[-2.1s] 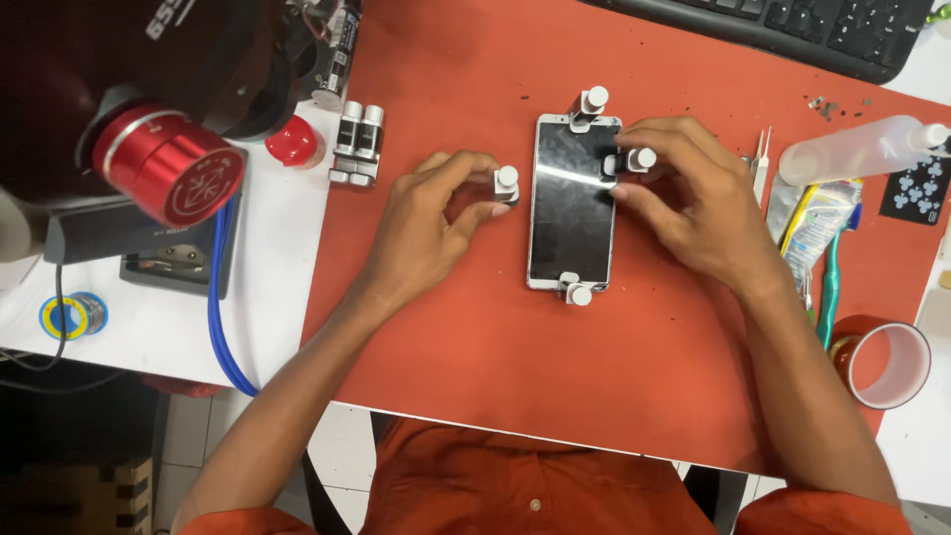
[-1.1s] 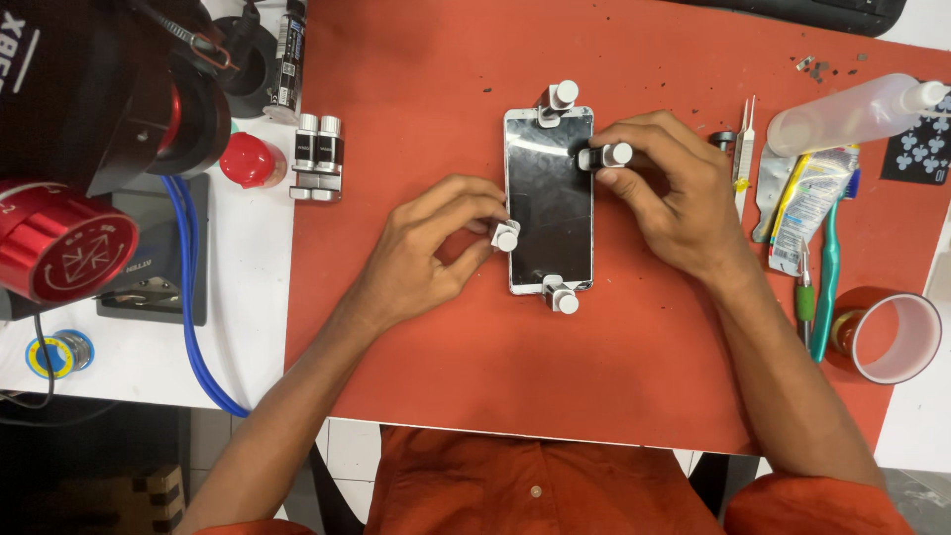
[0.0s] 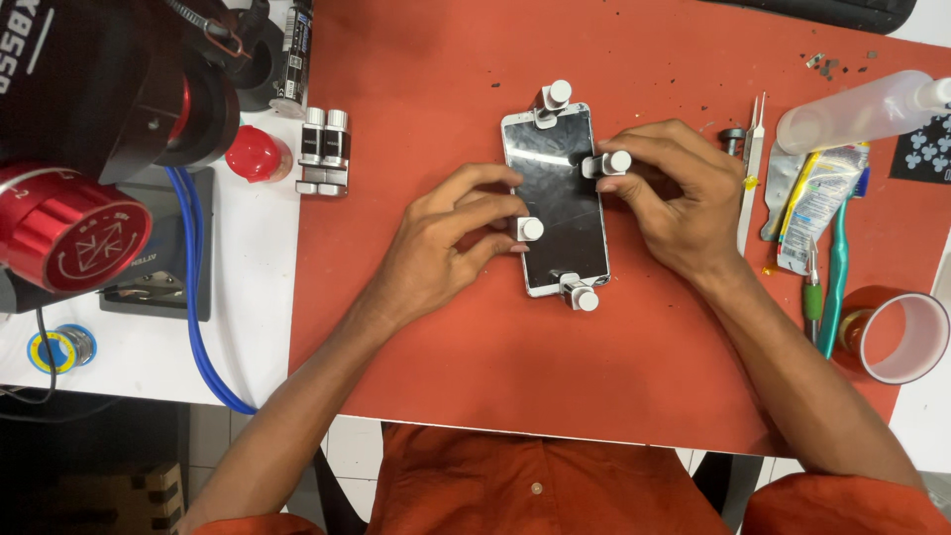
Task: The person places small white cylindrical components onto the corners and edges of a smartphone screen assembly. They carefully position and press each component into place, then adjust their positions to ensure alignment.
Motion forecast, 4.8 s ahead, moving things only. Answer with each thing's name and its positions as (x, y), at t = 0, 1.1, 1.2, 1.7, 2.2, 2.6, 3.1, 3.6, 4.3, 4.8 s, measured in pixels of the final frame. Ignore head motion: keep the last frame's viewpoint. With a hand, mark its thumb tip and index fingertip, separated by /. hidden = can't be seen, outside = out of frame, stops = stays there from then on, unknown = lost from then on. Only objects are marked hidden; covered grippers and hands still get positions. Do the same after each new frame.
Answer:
left hand: (515, 235)/(528, 211) (515, 149)/(518, 69) (540, 134)/(538, 54) (552, 143)/(567, 107) (578, 177)/(657, 57) (532, 139)/(568, 41) (517, 177)/(526, 101) (506, 165)/(523, 106) (505, 254)/(502, 238) (505, 255)/(506, 245)
right hand: (600, 173)/(605, 144) (604, 172)/(600, 149) (602, 171)/(599, 149) (614, 161)/(603, 147) (622, 159)/(605, 155) (609, 155)/(596, 149) (612, 167)/(608, 152) (609, 154)/(607, 133) (623, 146)/(607, 134) (605, 153)/(609, 134)

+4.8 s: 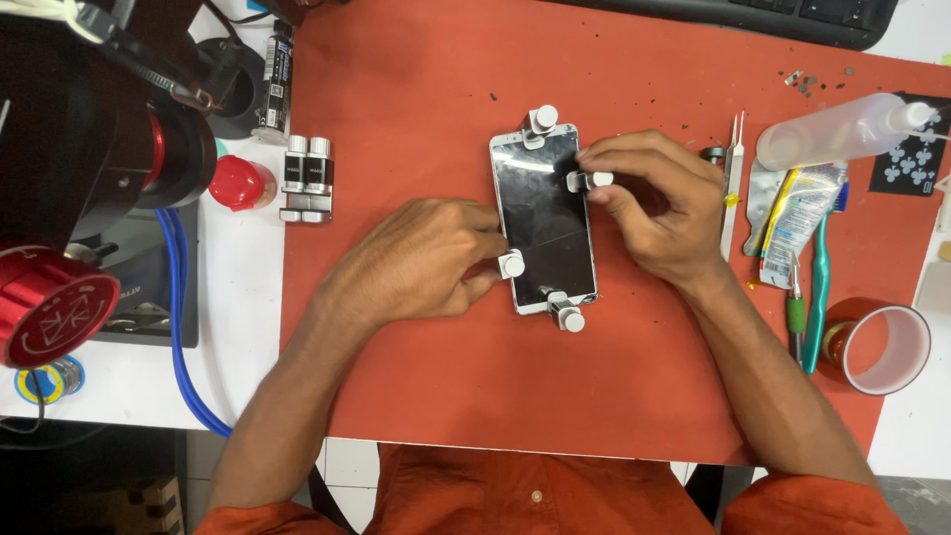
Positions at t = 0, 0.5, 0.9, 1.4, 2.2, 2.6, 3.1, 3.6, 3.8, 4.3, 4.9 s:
left hand: (489, 280)/(490, 269) (475, 187)/(490, 134) (504, 189)/(504, 130) (506, 183)/(503, 130) (508, 180)/(506, 126) stops
right hand: (583, 182)/(587, 162) (588, 183)/(592, 160) (594, 176)/(580, 156) (587, 179)/(600, 162) (587, 184)/(604, 159) (600, 183)/(616, 161) (591, 186)/(614, 159) (597, 186)/(618, 160) (601, 179)/(600, 164) (586, 185)/(607, 166) (601, 177)/(588, 160)

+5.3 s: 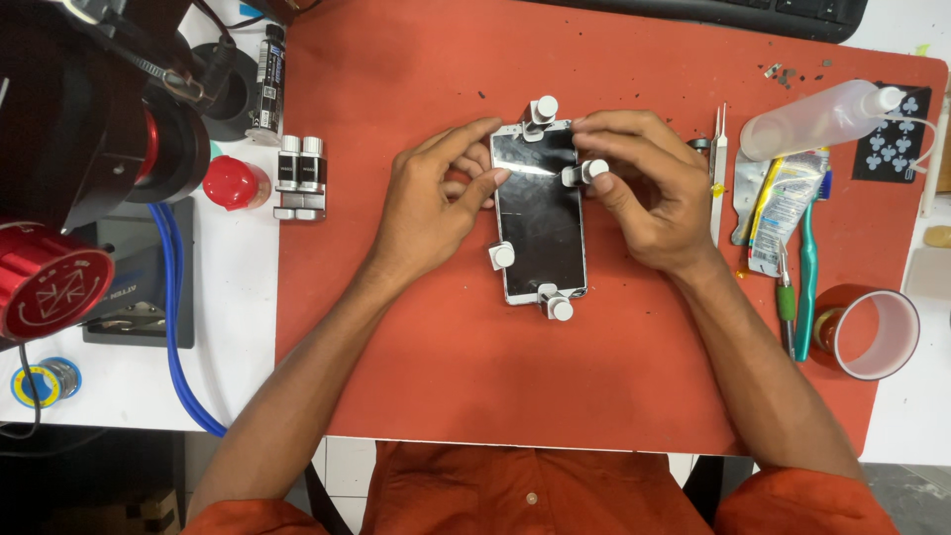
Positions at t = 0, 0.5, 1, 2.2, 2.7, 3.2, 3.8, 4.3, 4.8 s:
left hand: (500, 174)/(497, 119) (501, 174)/(499, 119) (496, 171)/(494, 120) (493, 268)/(511, 248) (498, 257)/(499, 258) (501, 256)/(510, 243) (501, 256)/(501, 256) stops
right hand: (589, 167)/(577, 143) (587, 167)/(579, 156) (579, 173)/(578, 156) (584, 180)/(592, 129) (516, 270)/(501, 257) (535, 242)/(497, 246) (512, 268)/(485, 257) (501, 273)/(503, 249) (493, 297)/(510, 229)

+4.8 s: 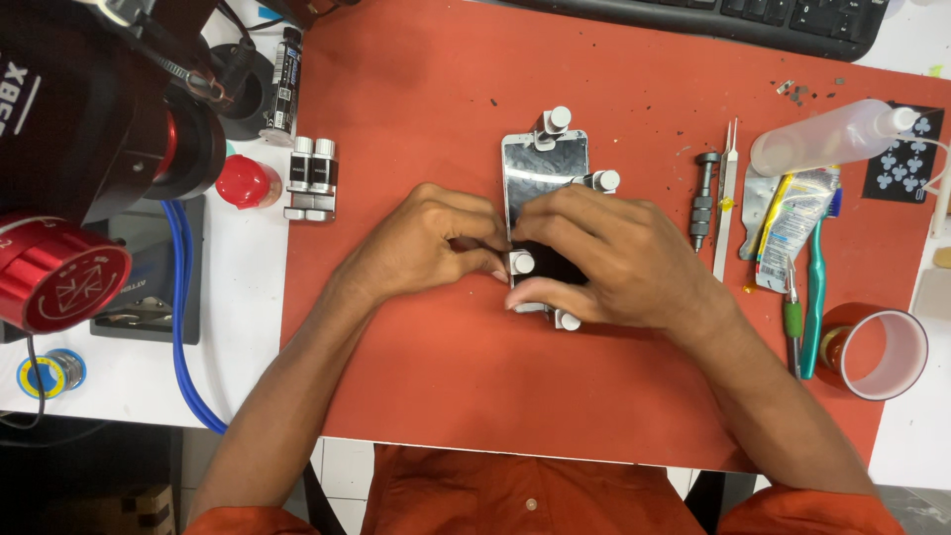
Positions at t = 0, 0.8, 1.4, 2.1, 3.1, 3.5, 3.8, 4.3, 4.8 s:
screw clamp with white knob: (520, 263) (525, 263) (520, 263) (523, 265) (518, 271) (519, 271) (524, 266) (539, 268) (534, 269)
left hand: (514, 266)/(507, 257) (513, 270)/(513, 255) (510, 264)/(516, 256) (504, 269)/(510, 259) (501, 267)/(512, 260) (502, 269)/(513, 260) (507, 270)/(514, 255) (545, 286)/(538, 252) (533, 275)/(550, 260)
right hand: (501, 304)/(521, 236) (505, 302)/(516, 239) (521, 275)/(510, 261) (508, 286)/(537, 257) (512, 269)/(504, 266) (512, 276)/(505, 270) (515, 288)/(545, 257) (603, 174)/(633, 155) (601, 180)/(604, 176)

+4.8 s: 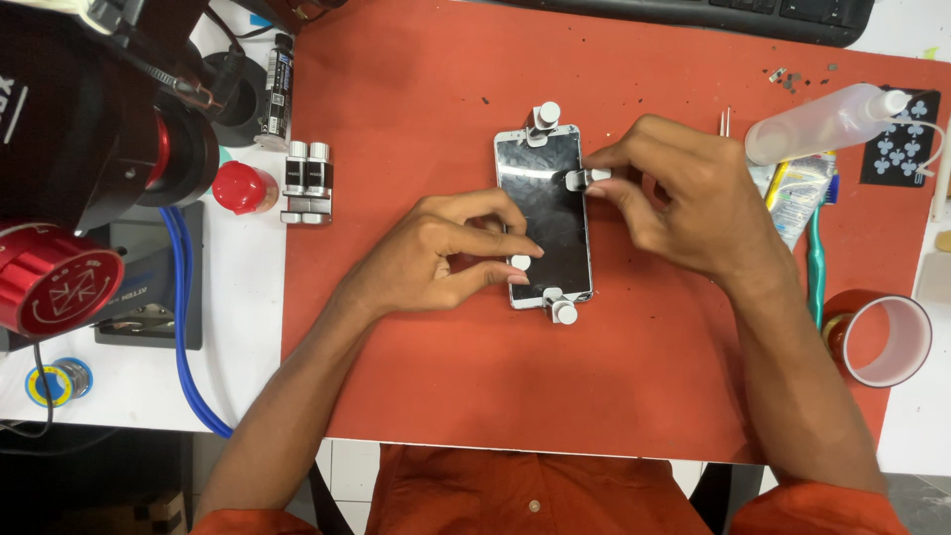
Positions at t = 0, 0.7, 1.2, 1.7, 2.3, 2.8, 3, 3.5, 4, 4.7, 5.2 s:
screw clamp with white knob: (519, 262) (525, 264) (522, 268) (518, 266) (759, 309) (759, 309) (759, 309) (759, 309) (759, 309) (550, 262) (579, 279)
screw clamp with white knob: (588, 178) (590, 176) (589, 177) (588, 176) hidden hidden hidden hidden hidden (600, 175) (574, 162)
screw clamp with white knob: (316, 183) (316, 183) (316, 183) (316, 183) (316, 183) (562, 133) (591, 126) (604, 153) (622, 175) (641, 276) (641, 231)
left hand: (525, 269)/(541, 253) (539, 290)/(539, 243) (534, 280)/(536, 257) (528, 276)/(535, 261) (545, 265)/(553, 222) (544, 161)/(548, 149) (564, 153)/(577, 152) (569, 159)/(586, 138) (517, 194)/(532, 92) (511, 219)/(603, 76) (521, 245)/(564, 90)
right hand: (590, 172)/(592, 168) (589, 174)/(591, 166) (590, 175)/(591, 166) (590, 176)/(589, 168) (578, 189)/(587, 178) (600, 149)/(584, 114) (624, 139)/(629, 118) (614, 152)/(634, 137) (632, 183)/(631, 159) (652, 270)/(624, 259) (660, 219)/(641, 214)

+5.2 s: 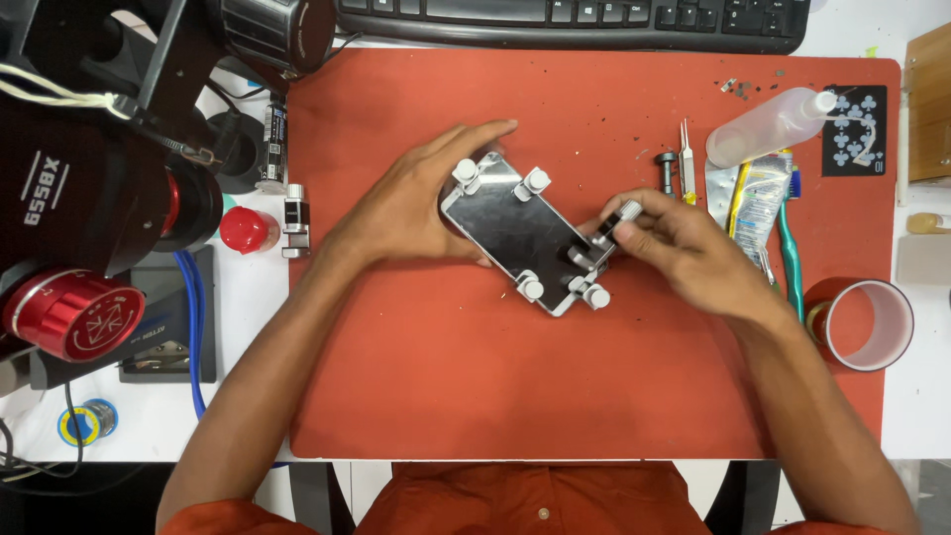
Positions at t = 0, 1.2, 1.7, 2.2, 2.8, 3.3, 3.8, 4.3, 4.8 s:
screw clamp with white knob: (529, 287) (560, 276) stops
screw clamp with white knob: (532, 184) (493, 202) stops
screw clamp with white knob: (603, 241) (568, 186) (565, 200) (565, 196) stops
left hand: (491, 262)/(513, 124) (529, 279)/(528, 158) (513, 246)/(562, 177) (513, 231)/(551, 202) (514, 228)/(555, 195) (514, 228)/(549, 203) (506, 218)/(544, 166) (507, 217)/(542, 183) (503, 217)/(543, 179)
right hand: (618, 228)/(601, 226) (577, 181)/(551, 171) (567, 199)/(546, 187) (564, 204)/(553, 190) (559, 208)/(566, 182) (567, 201)/(541, 189) stops

